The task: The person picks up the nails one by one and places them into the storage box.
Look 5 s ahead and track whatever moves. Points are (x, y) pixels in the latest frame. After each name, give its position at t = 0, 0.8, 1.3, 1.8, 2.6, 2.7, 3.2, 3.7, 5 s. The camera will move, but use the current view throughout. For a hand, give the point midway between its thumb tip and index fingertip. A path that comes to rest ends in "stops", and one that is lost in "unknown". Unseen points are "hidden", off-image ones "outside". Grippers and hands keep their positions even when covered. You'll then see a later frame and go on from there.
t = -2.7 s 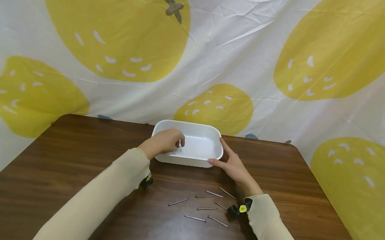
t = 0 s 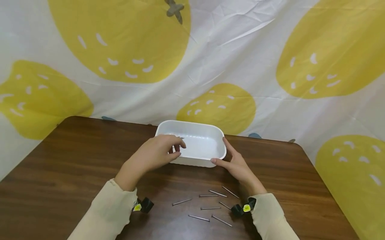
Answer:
metal nail: (182, 202) (182, 202) (182, 202) (186, 199) (188, 197) (188, 196) (189, 195) (189, 193) (187, 164)
left hand: (184, 150) (185, 182) (187, 192) (187, 194) (188, 194) (187, 194) (187, 192) (188, 188) (186, 161)

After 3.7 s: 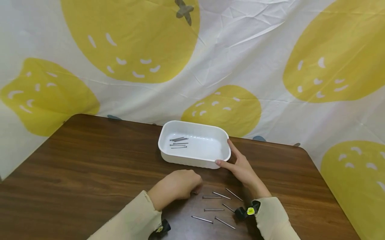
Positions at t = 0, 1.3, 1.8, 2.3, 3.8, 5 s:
metal nail: (193, 193) (192, 164) (192, 151) (185, 145) (182, 147) hidden
left hand: (192, 188) (191, 161) (193, 148) (188, 143) (184, 146) (200, 153)

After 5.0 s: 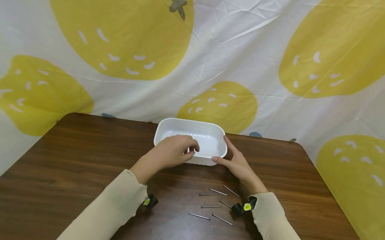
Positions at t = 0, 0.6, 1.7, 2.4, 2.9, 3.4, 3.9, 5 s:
metal nail: (218, 192) (218, 192) (218, 192) (218, 192) (218, 193) (218, 193) (208, 185) (207, 185)
left hand: (196, 150) (205, 165) (212, 184) (210, 186) (212, 186) (214, 187) (204, 180) (208, 182)

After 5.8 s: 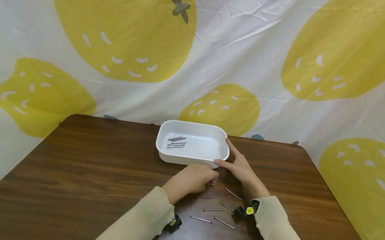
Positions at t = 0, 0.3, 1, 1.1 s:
metal nail: (209, 184) (210, 182) (209, 169) (208, 164)
left hand: (209, 180) (210, 178) (210, 166) (210, 161)

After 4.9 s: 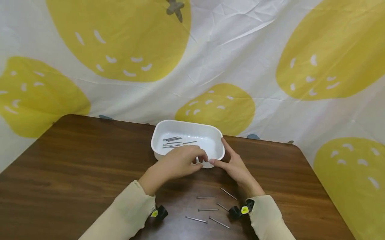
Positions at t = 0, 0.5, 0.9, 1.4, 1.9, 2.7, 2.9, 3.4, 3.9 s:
metal nail: (206, 197) (206, 197) (206, 197) (206, 197) (210, 198) (209, 198) (209, 198) (207, 188) (203, 174)
left hand: (205, 160) (207, 176) (209, 185) (210, 192) (211, 194) (209, 194) (209, 194) (209, 184) (205, 171)

